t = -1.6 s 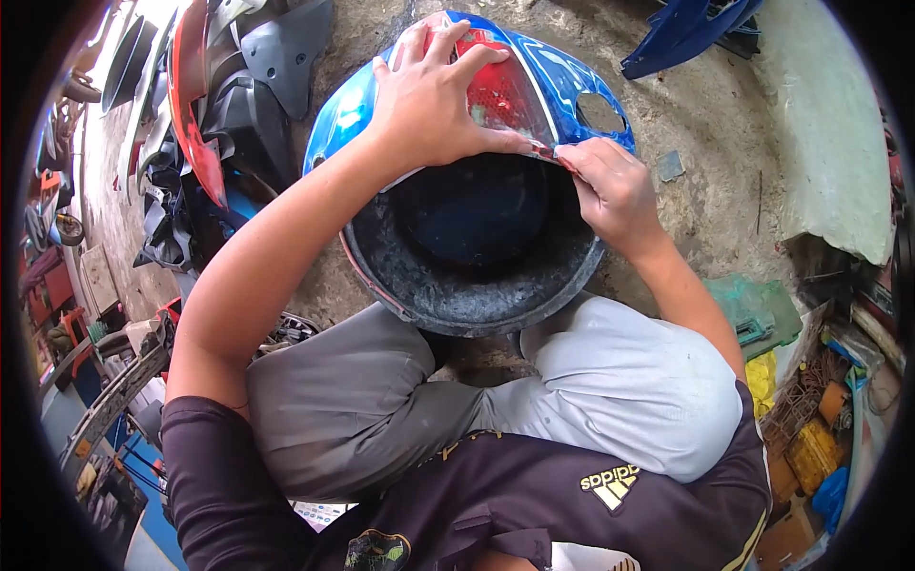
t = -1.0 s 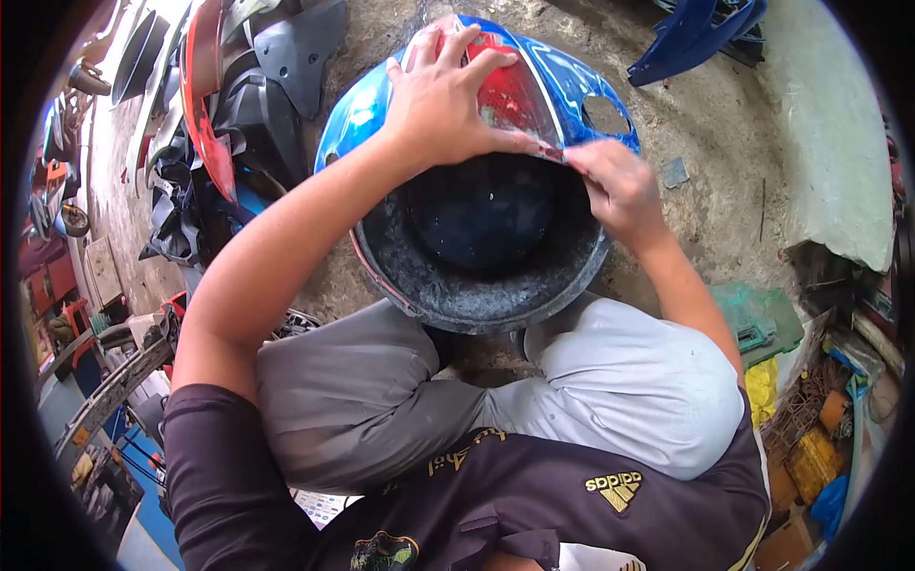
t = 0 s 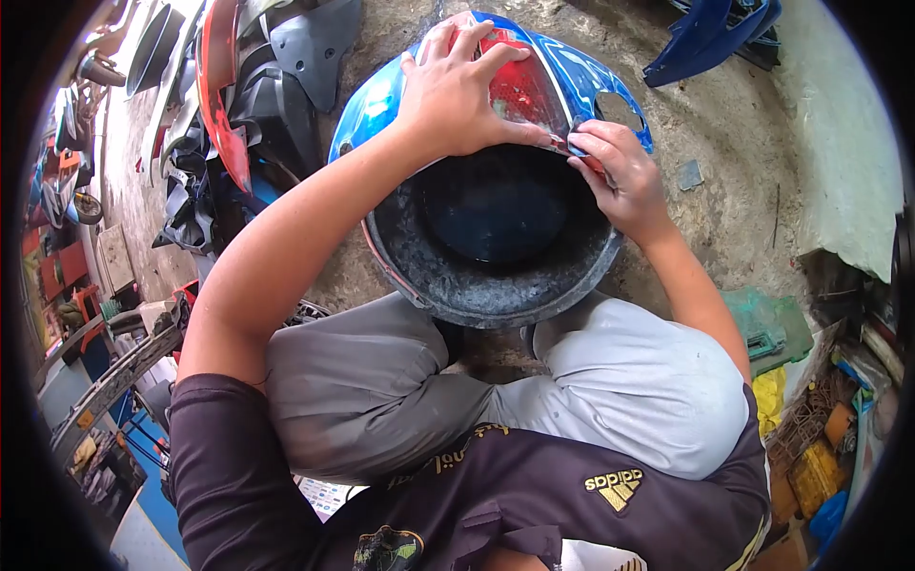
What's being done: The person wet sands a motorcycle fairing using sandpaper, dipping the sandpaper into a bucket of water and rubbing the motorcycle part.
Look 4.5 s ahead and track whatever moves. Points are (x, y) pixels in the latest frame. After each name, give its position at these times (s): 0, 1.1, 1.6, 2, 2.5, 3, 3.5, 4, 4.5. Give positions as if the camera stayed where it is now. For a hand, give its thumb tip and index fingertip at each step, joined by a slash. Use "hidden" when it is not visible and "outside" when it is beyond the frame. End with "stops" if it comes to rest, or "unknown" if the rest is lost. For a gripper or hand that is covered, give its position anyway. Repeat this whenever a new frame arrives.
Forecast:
folded piece of sandpaper: (582, 154) (576, 141) (576, 163) (570, 155) (568, 156) (577, 165) (570, 148) (568, 129) (594, 118)
left hand: (539, 142)/(524, 49) (540, 139)/(520, 51) (537, 133)/(515, 45) (538, 137)/(516, 47) (539, 139)/(522, 47) (537, 137)/(521, 45) (540, 141)/(521, 48) (530, 119)/(510, 57) (489, 100)/(479, 78)
right hand: (575, 169)/(571, 145) (584, 159)/(566, 126) (580, 176)/(563, 149) (575, 166)/(562, 137) (574, 166)/(560, 141) (578, 172)/(569, 146) (572, 157)/(561, 130) (574, 143)/(561, 114) (589, 127)/(581, 108)

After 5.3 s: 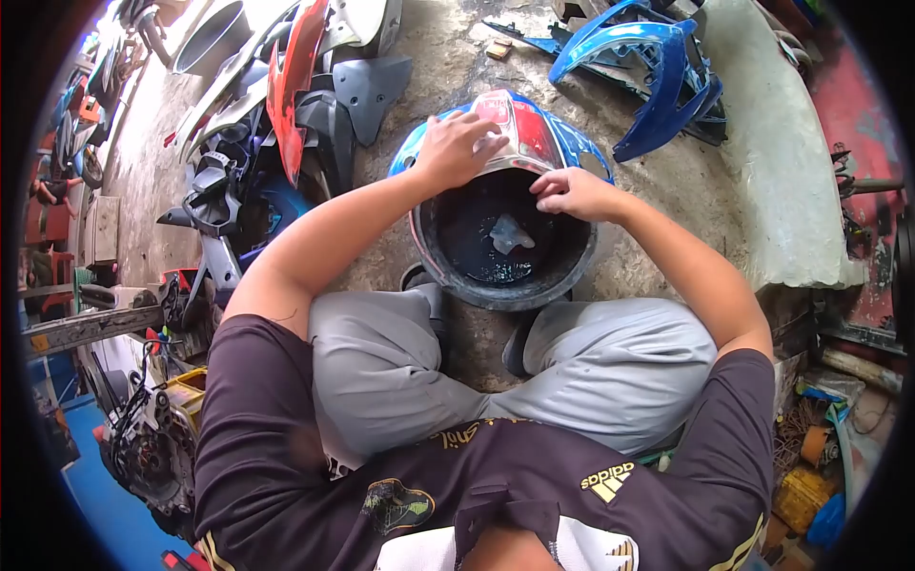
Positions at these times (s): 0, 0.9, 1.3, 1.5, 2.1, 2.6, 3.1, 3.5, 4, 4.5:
blue fairing with red and silver centre: (510, 136) (527, 140) (538, 137) (534, 136) (526, 135) (515, 131) (506, 135) (509, 137) (507, 137) (497, 143)
dark blue pointed front fairing: (658, 66) (670, 69) (669, 68) (666, 66) (640, 49) (512, 37) (492, 55) (496, 57) stops
left hand: (507, 146)/(496, 138) (528, 153)/(530, 111) (531, 149)/(545, 111) (528, 147)/(540, 109) (527, 140)/(538, 110) (530, 140)/(534, 115) (528, 140)/(527, 120) (507, 132)/(507, 108) (493, 131)/(491, 107) (435, 168)/(437, 139)
right hand: (541, 210)/(533, 194) (635, 102)/(657, 100) (646, 95)/(683, 88) (648, 98)/(683, 90) (636, 104)/(667, 97) (548, 82)/(571, 49) (536, 106)/(550, 69) (530, 96)/(551, 75) (551, 79)/(563, 68) (541, 271)/(545, 250)

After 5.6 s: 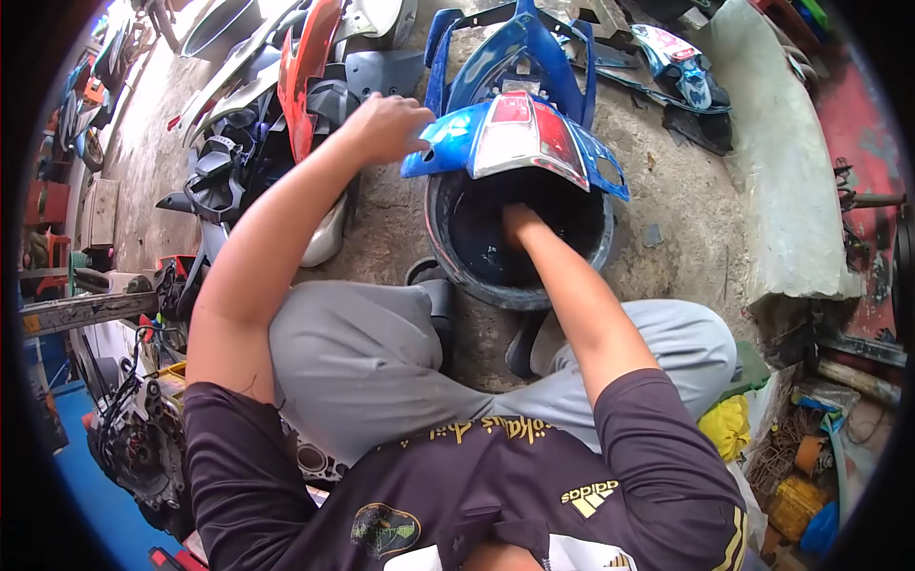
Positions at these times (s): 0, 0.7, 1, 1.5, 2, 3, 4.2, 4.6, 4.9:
blue fairing with red and silver centre: (518, 137) (524, 146) (538, 136) (540, 140) (543, 144) (533, 142) (531, 137) stops
folded piece of sandpaper: hidden (626, 167) (610, 182) (626, 177) (628, 199) (610, 173) (589, 127) (581, 129) (568, 118)
left hand: (423, 148)/(427, 122) (470, 176)/(484, 138) (526, 153)/(538, 121) (538, 188)/(552, 165) (546, 204)/(553, 178) (492, 165)/(501, 135) (533, 130)/(527, 97) (540, 144)/(530, 104) (545, 144)/(530, 103)
right hand: (513, 237)/(509, 226) (642, 160)/(629, 162) (617, 173)/(604, 163) (623, 157)/(611, 156) (614, 186)/(612, 181) (595, 195)/(596, 160) (595, 127)/(574, 105) (572, 129)/(570, 124) (561, 118)/(558, 114)

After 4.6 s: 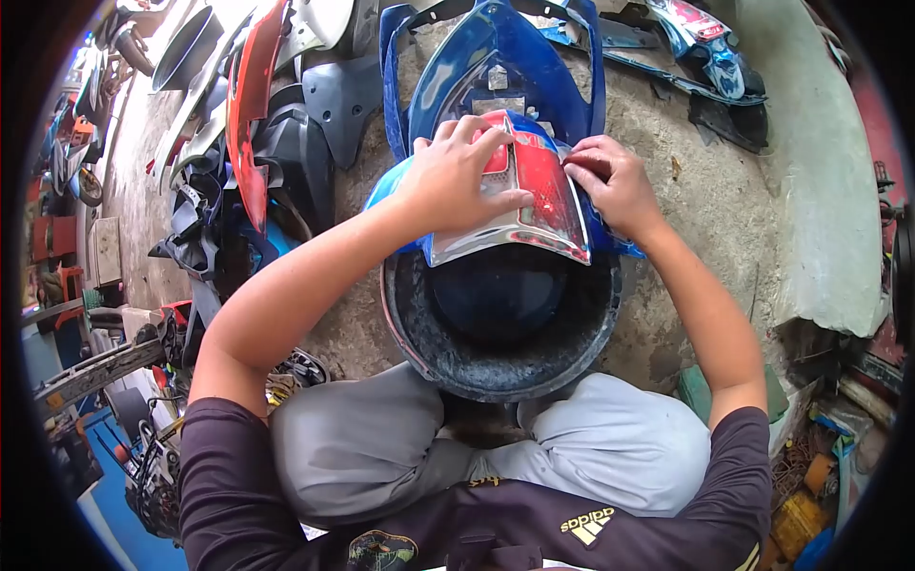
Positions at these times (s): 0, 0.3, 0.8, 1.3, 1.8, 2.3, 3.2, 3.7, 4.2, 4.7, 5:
folded piece of sandpaper: (583, 167) (563, 153) (573, 153) (578, 152) (567, 161) (562, 162) (566, 143) (567, 141) (567, 142) (557, 142) (555, 140)
left hand: (522, 203)/(507, 137) (529, 202)/(507, 137) (530, 200)/(504, 138) (527, 199)/(502, 140) (526, 221)/(501, 149) stops
right hand: (570, 168)/(567, 158) (553, 155)/(549, 147) (566, 154)/(562, 145) (568, 155)/(560, 144) (557, 156)/(550, 146) (551, 154)/(544, 144) (558, 146)/(550, 131) (561, 146)/(553, 133) (564, 151)/(552, 136) (558, 148)/(545, 134) (556, 143)/(543, 127)

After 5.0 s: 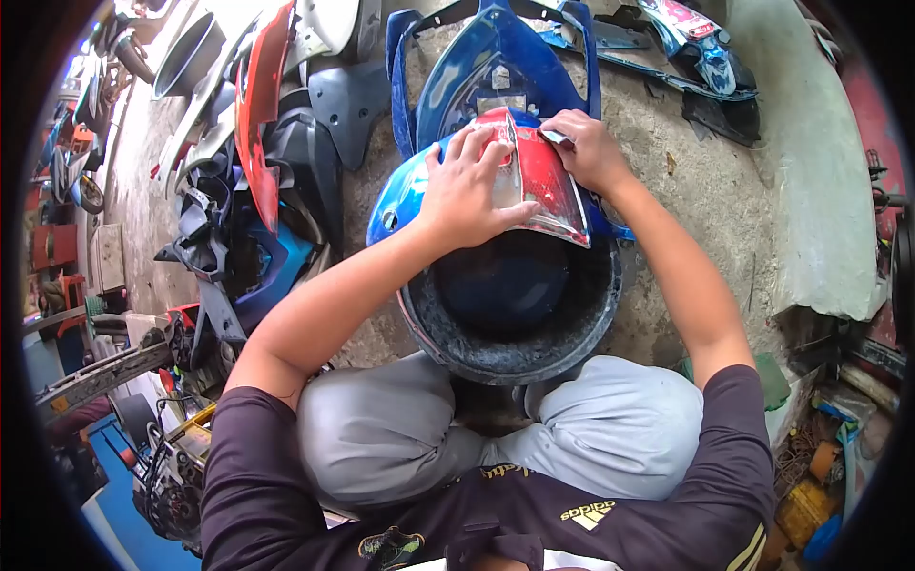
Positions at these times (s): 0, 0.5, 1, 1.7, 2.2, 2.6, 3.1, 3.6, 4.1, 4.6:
folded piece of sandpaper: (555, 137) (558, 140) (579, 156) (563, 147) (556, 134) (579, 158) (569, 151) (559, 141) (548, 130) (551, 127)
right hand: (556, 141)/(543, 125) (560, 143)/(546, 129) (575, 163)/(563, 148) (562, 151)/(554, 136) (558, 140)/(550, 128) (575, 159)/(565, 145) (572, 156)/(558, 139) (562, 147)/(550, 131) (557, 138)/(543, 123) (552, 132)/(542, 120)

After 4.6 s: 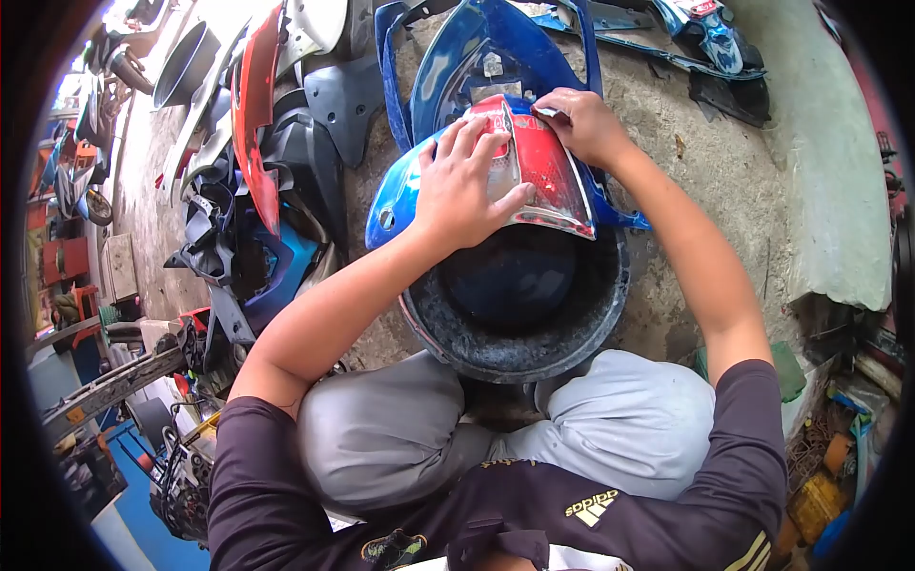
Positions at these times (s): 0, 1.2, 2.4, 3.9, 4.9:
folded piece of sandpaper: (549, 113) (580, 144) (568, 130) (570, 126) (550, 115)
right hand: (551, 118)/(539, 106) (567, 144)/(562, 134) (556, 130)/(553, 122) (560, 129)/(550, 118) (548, 117)/(536, 106)

